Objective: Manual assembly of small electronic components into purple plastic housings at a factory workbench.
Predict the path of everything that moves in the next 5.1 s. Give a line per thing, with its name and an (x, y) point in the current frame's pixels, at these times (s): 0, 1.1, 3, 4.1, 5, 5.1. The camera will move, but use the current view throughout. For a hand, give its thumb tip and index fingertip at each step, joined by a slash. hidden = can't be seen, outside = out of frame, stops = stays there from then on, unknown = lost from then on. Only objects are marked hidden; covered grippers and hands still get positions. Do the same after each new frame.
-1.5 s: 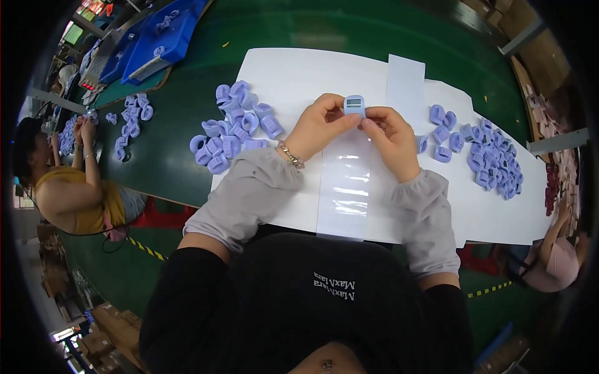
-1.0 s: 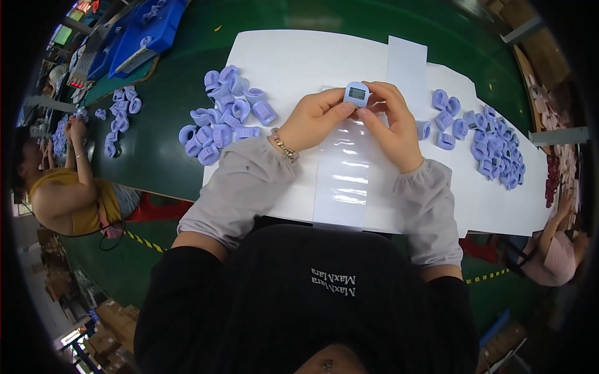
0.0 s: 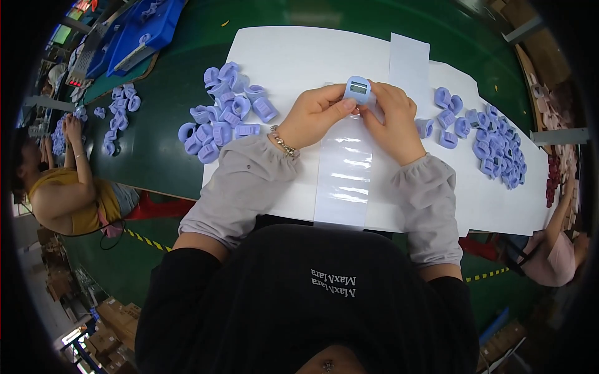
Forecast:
purple ring-shaped counter with display: (358, 90) (331, 68) (361, 96) (256, 18) hidden hidden
purple ring-shaped counter with display: (212, 77) (212, 77) (212, 77) hidden (258, 42) (323, 72)
left hand: (351, 102)/(362, 95) (350, 95)/(336, 76) (357, 111)/(359, 100) (237, 19)/(255, 25) (254, 54)/(255, 56) (308, 70)/(312, 71)
right hand: (368, 112)/(368, 84) (367, 105)/(362, 96) (369, 107)/(371, 103) (387, 97)/(376, 93) (368, 112)/(364, 99) (363, 113)/(361, 91)

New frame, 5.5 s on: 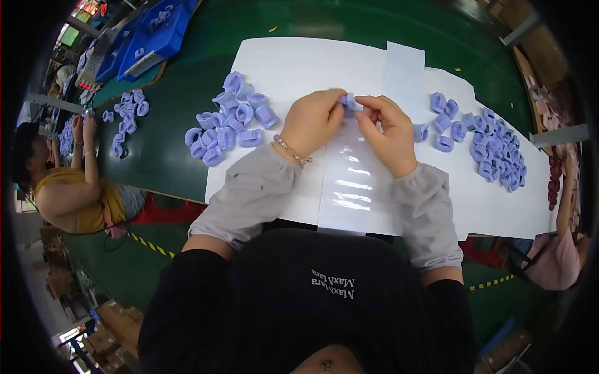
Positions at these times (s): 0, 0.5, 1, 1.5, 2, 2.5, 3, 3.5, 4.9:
purple ring-shaped counter with display: (351, 104) (354, 98) (355, 100) (355, 102) (358, 103) (360, 105) (359, 105) (356, 104) (330, 80)
left hand: (339, 102)/(345, 93) (353, 115)/(360, 100) (350, 113)/(362, 105) (351, 114)/(362, 107) (352, 115)/(365, 108) (353, 116)/(366, 110) (352, 116)/(364, 109) (354, 122)/(363, 109) (344, 108)/(335, 86)

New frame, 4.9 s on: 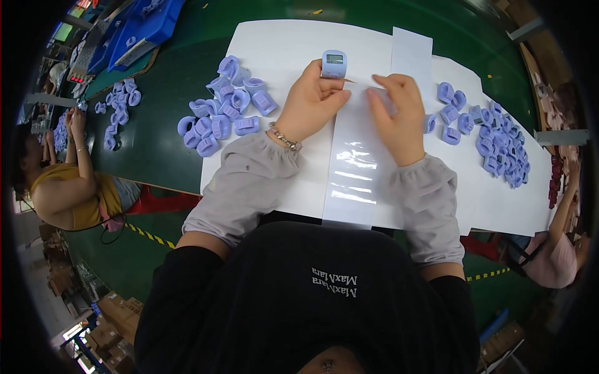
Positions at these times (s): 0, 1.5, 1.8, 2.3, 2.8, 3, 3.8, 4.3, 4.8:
purple ring-shaped counter with display: (334, 64) (339, 62) (330, 60) (335, 61) (365, 89) (365, 93) stops
glossy sheet of protective films: (353, 159) (337, 157) stops
left hand: (348, 94)/(338, 70) (359, 96)/(342, 68) (356, 93)/(336, 64) (355, 94)/(339, 66) (357, 104)/(360, 92) (358, 110)/(364, 97) (357, 108)/(359, 105) (360, 112)/(367, 100) (356, 98)/(372, 91)
right hand: (376, 90)/(377, 79) (372, 101)/(372, 96) (373, 97)/(373, 89) (372, 102)/(374, 97) (375, 102)/(376, 98) (374, 102)/(375, 99) (374, 101)/(374, 97) (371, 101)/(370, 91) (365, 109)/(364, 77)

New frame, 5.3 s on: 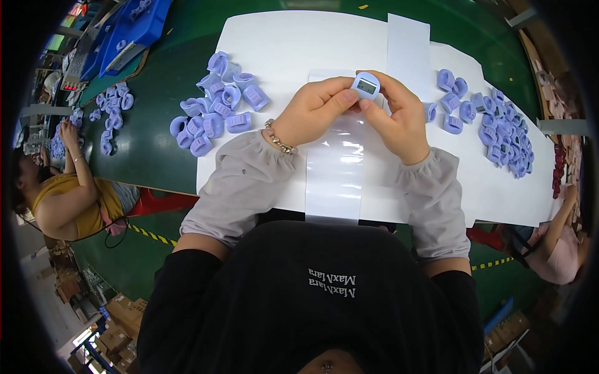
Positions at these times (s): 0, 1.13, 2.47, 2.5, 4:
purple ring-shaped counter with display: (366, 86) (357, 79) (356, 81) (355, 81) (354, 76)
right hand: (364, 103)/(361, 73) (363, 113)/(361, 61) stops

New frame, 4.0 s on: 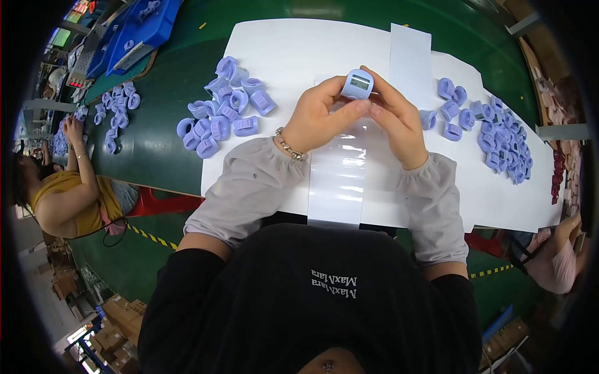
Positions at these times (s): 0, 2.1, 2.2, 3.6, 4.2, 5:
purple ring-shaped counter with display: (358, 84) (370, 91) (370, 91) (365, 86) hidden hidden
purple ring-shaped counter with display: (262, 103) (262, 103) (262, 103) (262, 103) (262, 103) (294, 101)
left hand: (363, 105)/(365, 89) (356, 97)/(375, 93) (356, 97)/(375, 92) (352, 92)/(369, 90) (171, 15)/(196, 1) (297, 87)/(296, 80)
right hand: (370, 107)/(361, 71) (370, 107)/(364, 76) (370, 107)/(364, 76) (368, 104)/(363, 73) (373, 96)/(371, 73) (368, 99)/(363, 90)

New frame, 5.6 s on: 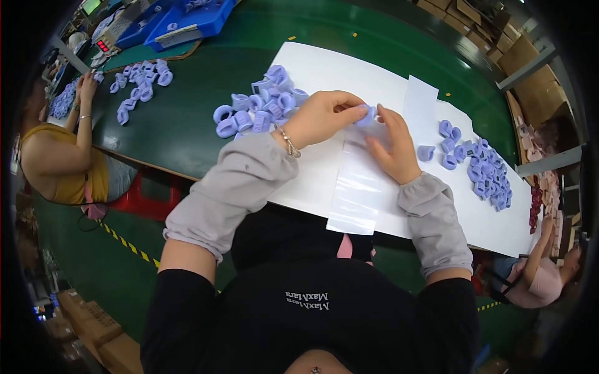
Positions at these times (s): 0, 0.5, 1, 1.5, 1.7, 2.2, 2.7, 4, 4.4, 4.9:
purple ring-shaped counter with display: (366, 115) (388, 118) (387, 118) (387, 116) (378, 99) (354, 78) (363, 89) (383, 114) stops
left hand: (362, 114)/(364, 109) (374, 117)/(383, 115) (377, 132)/(385, 125) (378, 131)/(387, 126) (371, 113)/(379, 110) (362, 100)/(352, 82) (371, 118)/(361, 97) (376, 126)/(377, 117) (376, 131)/(378, 122) (372, 130)/(375, 122)
right hand: (375, 138)/(378, 109) (380, 138)/(386, 110) (383, 138)/(383, 110) (384, 135)/(386, 109) (393, 124)/(398, 101) (380, 130)/(381, 105) (380, 128)/(381, 118) (392, 128)/(393, 123) (389, 130)/(390, 125) (388, 130)/(389, 127)

